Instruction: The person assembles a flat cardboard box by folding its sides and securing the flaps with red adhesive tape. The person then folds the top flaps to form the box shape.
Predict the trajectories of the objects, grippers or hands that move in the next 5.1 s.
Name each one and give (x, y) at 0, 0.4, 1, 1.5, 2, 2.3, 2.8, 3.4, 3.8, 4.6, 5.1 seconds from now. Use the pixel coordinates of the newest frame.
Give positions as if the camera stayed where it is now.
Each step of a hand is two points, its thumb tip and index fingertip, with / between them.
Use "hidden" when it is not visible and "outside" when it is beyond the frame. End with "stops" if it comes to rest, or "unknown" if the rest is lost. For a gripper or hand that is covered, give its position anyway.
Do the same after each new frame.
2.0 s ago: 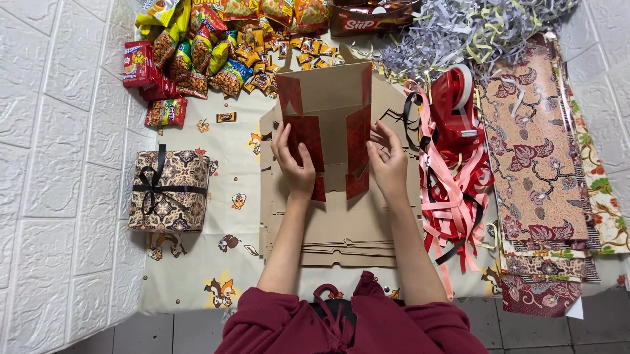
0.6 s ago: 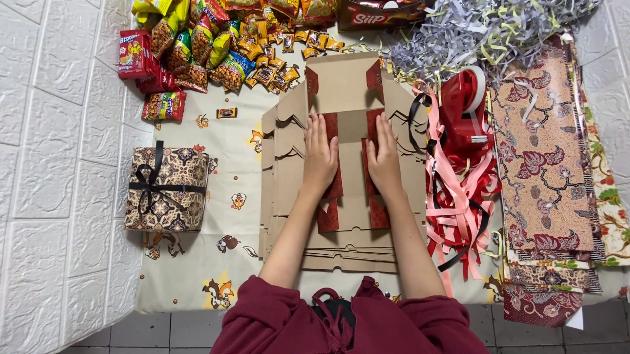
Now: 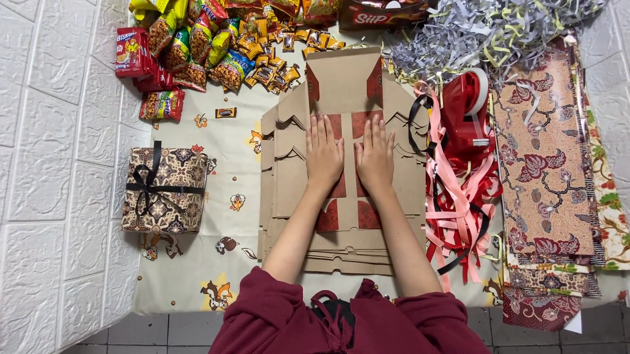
left hand: (343, 138)/(327, 116) (342, 139)/(327, 116) (342, 138)/(326, 116) (343, 139)/(326, 116) (354, 146)/(327, 116) (349, 145)/(327, 117) (337, 143)/(312, 115) (324, 156)/(305, 133) (299, 158)/(302, 151) (308, 160)/(304, 154) (313, 161)/(311, 156)
right hand: (356, 144)/(367, 121) (357, 150)/(363, 129) (352, 164)/(355, 144) (351, 164)/(355, 143) (352, 164)/(355, 143) (352, 164)/(355, 143) (352, 166)/(348, 149) (328, 186)/(319, 176) (344, 216)/(332, 194) (315, 203)/(310, 185) (317, 192)/(316, 178)

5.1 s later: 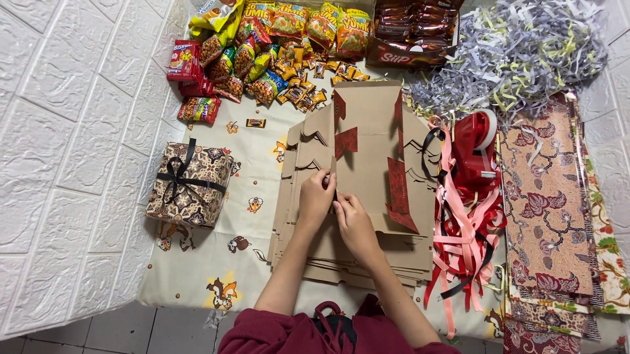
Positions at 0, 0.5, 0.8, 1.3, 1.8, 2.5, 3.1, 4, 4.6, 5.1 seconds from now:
left hand: (333, 175)/(331, 172) (342, 177)/(339, 173) (339, 177)/(335, 173) (343, 174)/(337, 166) (333, 182)/(331, 160) stops
right hand: (336, 203)/(334, 191) (339, 191)/(342, 184) (366, 188)/(379, 172) (383, 201)/(401, 171) (419, 196)/(410, 181) (415, 197)/(426, 170) (419, 194)/(429, 171) (402, 183)/(411, 169) (386, 144)/(386, 133) (349, 139)/(350, 130)

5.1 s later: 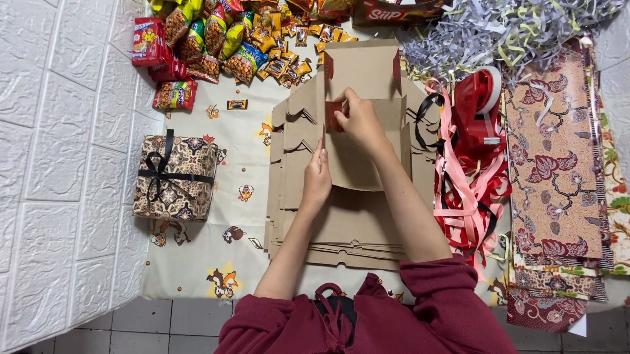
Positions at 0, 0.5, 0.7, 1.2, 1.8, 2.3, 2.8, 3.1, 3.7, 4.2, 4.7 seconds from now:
right hand: (338, 115)/(339, 104) (330, 133)/(333, 126) (331, 134)/(332, 129) (332, 135)/(333, 133) (331, 145)/(334, 147) (340, 156)/(335, 153) (406, 143)/(415, 116) (414, 140)/(413, 113) (415, 140)/(408, 122) (413, 137)/(417, 129) (409, 142)/(409, 123)

